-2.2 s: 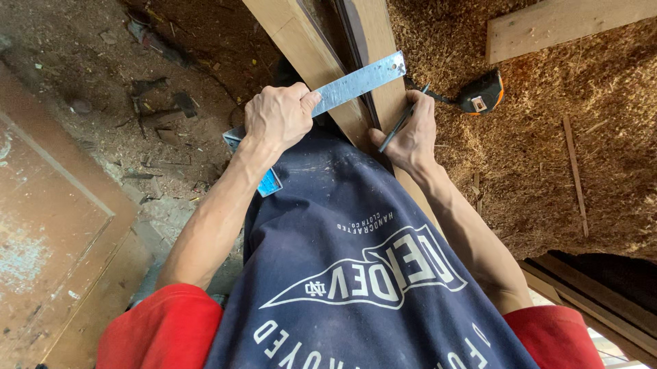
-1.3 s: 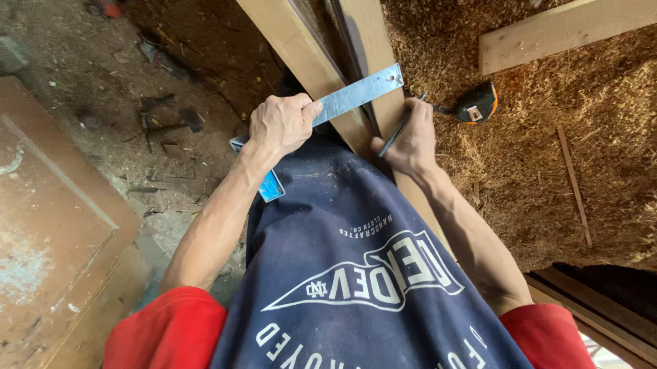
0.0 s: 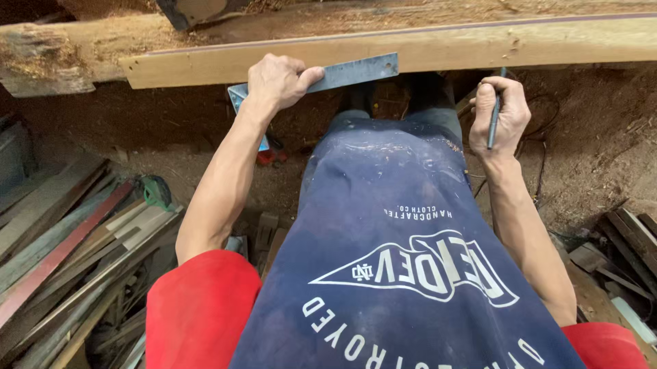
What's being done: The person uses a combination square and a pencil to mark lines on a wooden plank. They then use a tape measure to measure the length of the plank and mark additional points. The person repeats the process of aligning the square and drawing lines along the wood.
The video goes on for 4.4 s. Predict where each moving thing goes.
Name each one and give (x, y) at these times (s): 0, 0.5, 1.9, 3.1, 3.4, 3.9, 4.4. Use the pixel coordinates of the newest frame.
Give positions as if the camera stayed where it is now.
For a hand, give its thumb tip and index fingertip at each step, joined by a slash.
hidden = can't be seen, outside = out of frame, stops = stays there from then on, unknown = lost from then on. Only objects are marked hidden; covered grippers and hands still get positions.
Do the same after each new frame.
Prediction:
steel try square with blue handle: (308, 81) (319, 73) (319, 72) (312, 74) stops
black pencil: (496, 109) (424, 93) (447, 79) (440, 71) (433, 68) stops
left hand: (322, 72)/(300, 83) (333, 67)/(305, 75) (334, 64)/(301, 70) (325, 66)/(293, 76) stops
right hand: (484, 83)/(486, 83) (413, 71)/(419, 66) (415, 61)/(417, 58) (407, 59)/(407, 59) (398, 58)/(402, 57) stops

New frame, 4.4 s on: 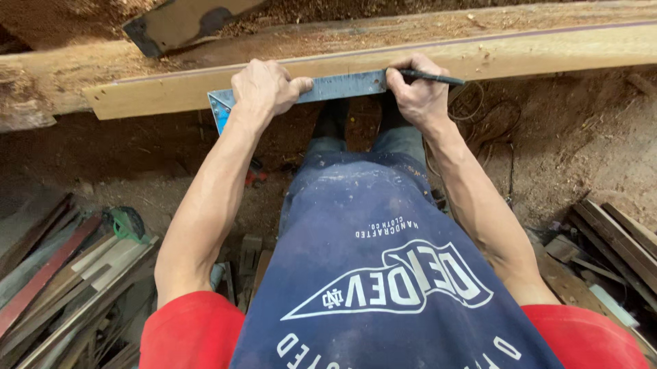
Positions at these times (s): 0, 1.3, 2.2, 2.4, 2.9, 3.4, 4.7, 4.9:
steel try square with blue handle: (298, 90) (374, 44) (389, 47) (388, 43) (391, 48) (388, 57) (393, 58) (395, 57)
black pencil: (426, 76) (381, 106) (452, 147) (435, 136) (437, 108) (453, 121) (444, 115) (433, 111)
left hand: (314, 83)/(283, 92) (363, 141)/(389, 98) (351, 128)/(387, 104) (349, 128)/(385, 103) (350, 127)/(387, 104) (351, 124)/(388, 97) (359, 124)/(393, 101) (359, 124)/(394, 102)
right hand: (391, 67)/(393, 69) (361, 120)/(376, 139) (438, 125)/(438, 126) (429, 118)/(431, 111) (430, 90)/(436, 84) (444, 105)/(447, 102) (436, 96)/(440, 90) (427, 94)/(431, 89)

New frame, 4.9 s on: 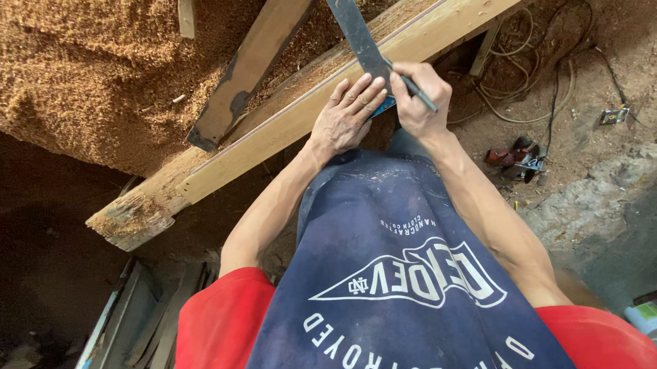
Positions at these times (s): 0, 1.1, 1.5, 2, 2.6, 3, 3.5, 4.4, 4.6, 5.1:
steel try square with blue handle: (366, 51) (309, 64) (384, 93) (380, 87) (377, 87) stops
black pencil: (411, 85) (478, 17) (518, 1) outside outside outside outside outside stops
left hand: (368, 122)/(384, 89) (284, 127)/(296, 121) (336, 124)/(344, 123) (344, 114)/(338, 113) stops
right hand: (396, 74)/(398, 69) (464, 34)/(450, 42) (482, 27)/(484, 8) (489, 26)/(498, 13) (475, 33)/(481, 26) (475, 32)/(480, 24) outside/(480, 12) (437, 24)/(431, 27) (435, 26)/(430, 27) (439, 23)/(433, 27)

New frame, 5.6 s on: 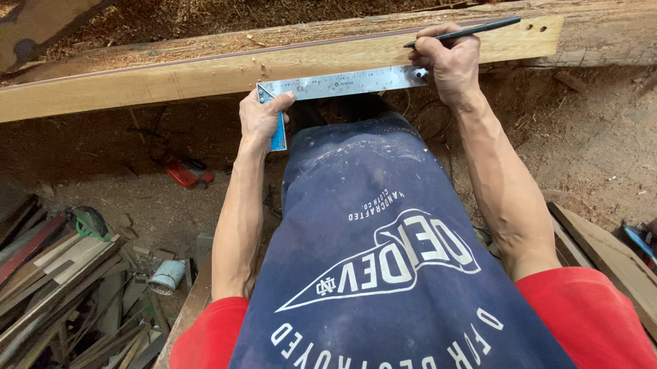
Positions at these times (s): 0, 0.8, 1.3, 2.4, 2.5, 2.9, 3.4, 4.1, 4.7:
steel try square with blue handle: (331, 85) (329, 85) (331, 87) (384, 24) (416, 45) (423, 31) (422, 31) (425, 28) (428, 30)
black pencil: (462, 32) (449, 44) (443, 49) (451, 70) (458, 78) (461, 87) (490, 123) (466, 91) (467, 110)
left hand: (292, 96)/(283, 95) (292, 95)/(282, 94) (293, 95)/(283, 94) (385, 100)/(401, 76) (398, 122)/(419, 92) (378, 115)/(415, 82) (385, 108)/(415, 73) (388, 109)/(419, 74) (386, 110)/(421, 76)
right hand: (422, 40)/(421, 37) (415, 57)/(409, 56) (408, 59)/(405, 59) (426, 94)/(423, 100) (419, 96)/(429, 106) (423, 87)/(431, 106) (480, 115)/(459, 115) (458, 76)/(459, 70) (462, 91)/(464, 85)

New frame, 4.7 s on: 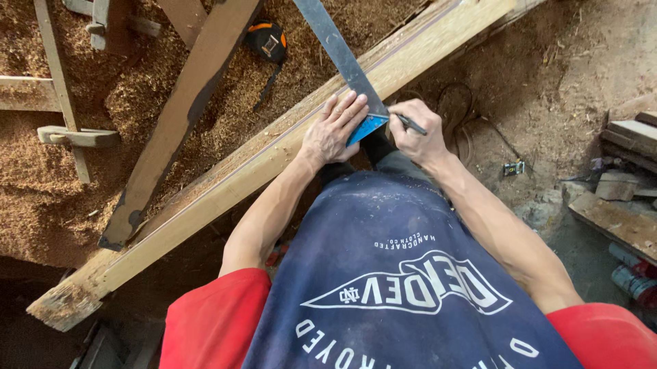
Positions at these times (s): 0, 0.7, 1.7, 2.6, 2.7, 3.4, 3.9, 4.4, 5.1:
steel try square with blue handle: (349, 68) (350, 72) (353, 72) (313, 154) (305, 157) (295, 156) (296, 157) (297, 153) (291, 123)
black pencil: (409, 123) (426, 110) (414, 114) (416, 71) (398, 76) (382, 83) (383, 81) (395, 100) (426, 78)
left hand: (356, 147)/(365, 106) (358, 145)/(368, 104) (359, 145)/(368, 104) (268, 191)/(279, 192) (267, 189)/(277, 191) (262, 179)/(272, 183) (261, 181)/(271, 184) (261, 180)/(271, 183) (322, 171)/(308, 155)
right hand: (394, 110)/(391, 105) (408, 99)/(410, 94) (398, 103)/(396, 100) (395, 92)/(391, 98) (374, 97)/(390, 105) (363, 110)/(381, 117) (365, 103)/(379, 112) (369, 98)/(371, 99) (414, 91)/(403, 108)

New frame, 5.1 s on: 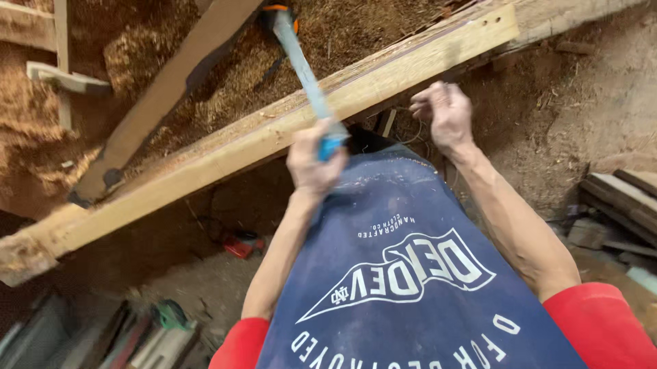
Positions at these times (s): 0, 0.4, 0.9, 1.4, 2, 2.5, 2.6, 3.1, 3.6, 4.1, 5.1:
steel try square with blue handle: (313, 92) (400, 43) (393, 42) (393, 45) (385, 48) (269, 158) (249, 177) (187, 201) stops
black pencil: (450, 74) (450, 78) (471, 80) (456, 86) (473, 86) (359, 91) (326, 109) (259, 124) (269, 138) (242, 144) (225, 151)
left hand: (333, 149)/(324, 127) (399, 125)/(414, 83) (386, 119)/(406, 79) (385, 117)/(404, 79) (376, 114)/(398, 78) (227, 201)/(244, 200) (210, 217)/(224, 215) (157, 226)/(163, 229) stops
right hand: (436, 84)/(422, 100) (414, 98)/(433, 106) (458, 83)/(443, 91) (437, 76)/(439, 70) (457, 83)/(451, 83) (348, 109)/(346, 106) (321, 129)/(321, 124) (258, 146)/(260, 144) (260, 135)/(261, 151) (228, 162)/(228, 155) (213, 169)/(214, 165)

